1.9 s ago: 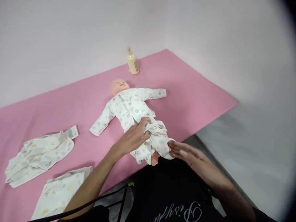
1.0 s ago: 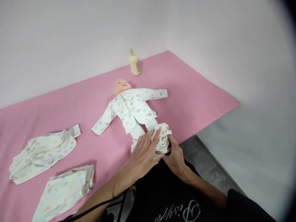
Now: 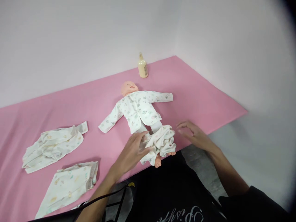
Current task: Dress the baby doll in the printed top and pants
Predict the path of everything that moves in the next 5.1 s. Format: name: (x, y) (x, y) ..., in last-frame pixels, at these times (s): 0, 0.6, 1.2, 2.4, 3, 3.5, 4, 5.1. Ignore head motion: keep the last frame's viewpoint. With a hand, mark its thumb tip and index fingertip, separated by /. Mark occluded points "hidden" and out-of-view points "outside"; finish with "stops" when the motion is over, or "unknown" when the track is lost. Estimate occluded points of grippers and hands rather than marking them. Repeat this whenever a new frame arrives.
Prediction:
white printed baby top: (139, 109) (139, 109) (139, 109) (137, 107) (136, 103) (136, 102) stops
white printed baby pants: (158, 144) (154, 143) (152, 138) (152, 137) (152, 137) (152, 137) (152, 137) (151, 134)
left hand: (152, 147)/(150, 134) (134, 135)/(134, 138) (127, 127)/(128, 129) (124, 129)/(126, 126) (119, 116)/(120, 118) (121, 117)/(118, 113) (119, 110)/(119, 112) (126, 124)/(125, 125)
right hand: (179, 131)/(175, 129) (167, 131)/(167, 131) (162, 121)/(159, 120) (157, 110)/(154, 109) (153, 95)/(152, 96) (152, 101)/(153, 96) (146, 92)/(150, 93) (155, 110)/(156, 111)

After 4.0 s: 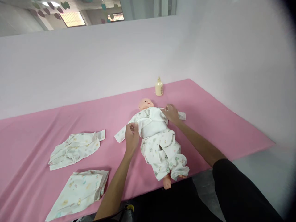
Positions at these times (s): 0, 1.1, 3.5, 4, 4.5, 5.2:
white printed baby pants: (164, 154) (164, 151) (166, 150) (165, 150) (165, 149) (165, 147)
left hand: (137, 123)/(136, 124) (141, 137)/(139, 138) (138, 118)/(142, 117) (137, 119)/(140, 119) stops
right hand: (162, 109)/(165, 110) (169, 128)/(170, 128) (141, 134)/(144, 134) unknown

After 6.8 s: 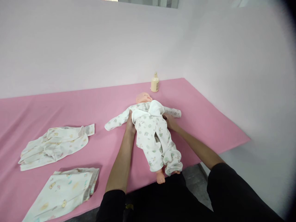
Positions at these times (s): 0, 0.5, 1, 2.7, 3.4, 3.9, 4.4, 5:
white printed baby top: (147, 110) (147, 110) (147, 112) (146, 113) (149, 115) (147, 114) (146, 115) (148, 117)
white printed baby pants: (156, 140) (156, 141) (158, 148) stops
left hand: (131, 110)/(141, 109) (132, 110)/(140, 110) (133, 125)/(133, 124) (161, 123)/(161, 120) (167, 115)/(166, 117) (165, 121)/(164, 122) (165, 124)/(165, 126) (133, 135)/(134, 134)

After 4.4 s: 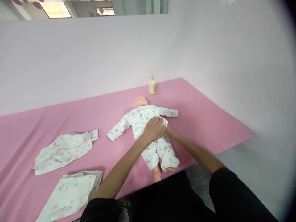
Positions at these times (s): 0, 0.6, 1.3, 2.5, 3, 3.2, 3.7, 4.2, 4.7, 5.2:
left hand: (162, 125)/(162, 126) (133, 138)/(133, 137) (131, 143)/(130, 140) (140, 130)/(142, 128) (148, 124)/(146, 116) (148, 123)/(145, 116) (148, 122)/(146, 116) (142, 112)/(140, 117) (140, 112)/(140, 116) (138, 112)/(138, 113)
right hand: (156, 127)/(156, 128) (169, 124)/(167, 124) (173, 129)/(175, 131) (151, 120)/(153, 124) unknown

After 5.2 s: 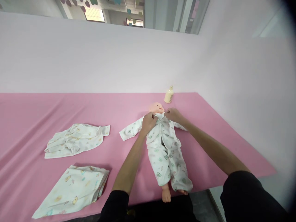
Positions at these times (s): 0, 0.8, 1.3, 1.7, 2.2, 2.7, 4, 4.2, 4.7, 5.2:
left hand: (155, 118)/(155, 119) (154, 117)/(154, 116) (158, 121)/(160, 121) (160, 122)/(156, 125) (158, 123)/(155, 125) (160, 124)/(156, 123) (156, 127)/(156, 127) (160, 132)/(158, 132) (159, 131)/(156, 130) (160, 130)/(155, 129)
right hand: (167, 115)/(170, 116) (161, 121)/(163, 123) (161, 120)/(165, 123) (163, 122)/(164, 123) stops

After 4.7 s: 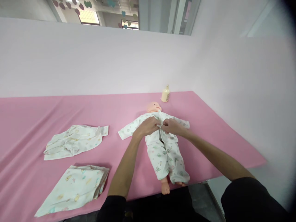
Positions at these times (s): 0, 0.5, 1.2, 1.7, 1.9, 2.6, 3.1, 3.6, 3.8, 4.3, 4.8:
white printed baby top: (159, 126) (159, 125) (159, 125) (159, 121) (158, 121) (158, 121) (157, 121) (162, 121) (163, 121) (149, 130) (148, 132)
left hand: (157, 128)/(153, 127) (157, 127)/(153, 127) (158, 128)/(154, 129) (131, 124)/(129, 125) (130, 125)/(129, 124) (148, 121)/(144, 125) (141, 120)/(138, 119) (133, 122)/(133, 120) (130, 125)/(131, 122) (128, 131)/(127, 128) (135, 128)/(134, 127)
right hand: (163, 128)/(167, 129) (163, 129)/(164, 131) (164, 126)/(166, 128) (186, 118)/(186, 118) (189, 117)/(189, 117) (168, 116)/(170, 121) (163, 115)/(161, 116) (143, 125)/(137, 122) (144, 124)/(137, 122) (148, 120)/(143, 115) (148, 119)/(144, 115)

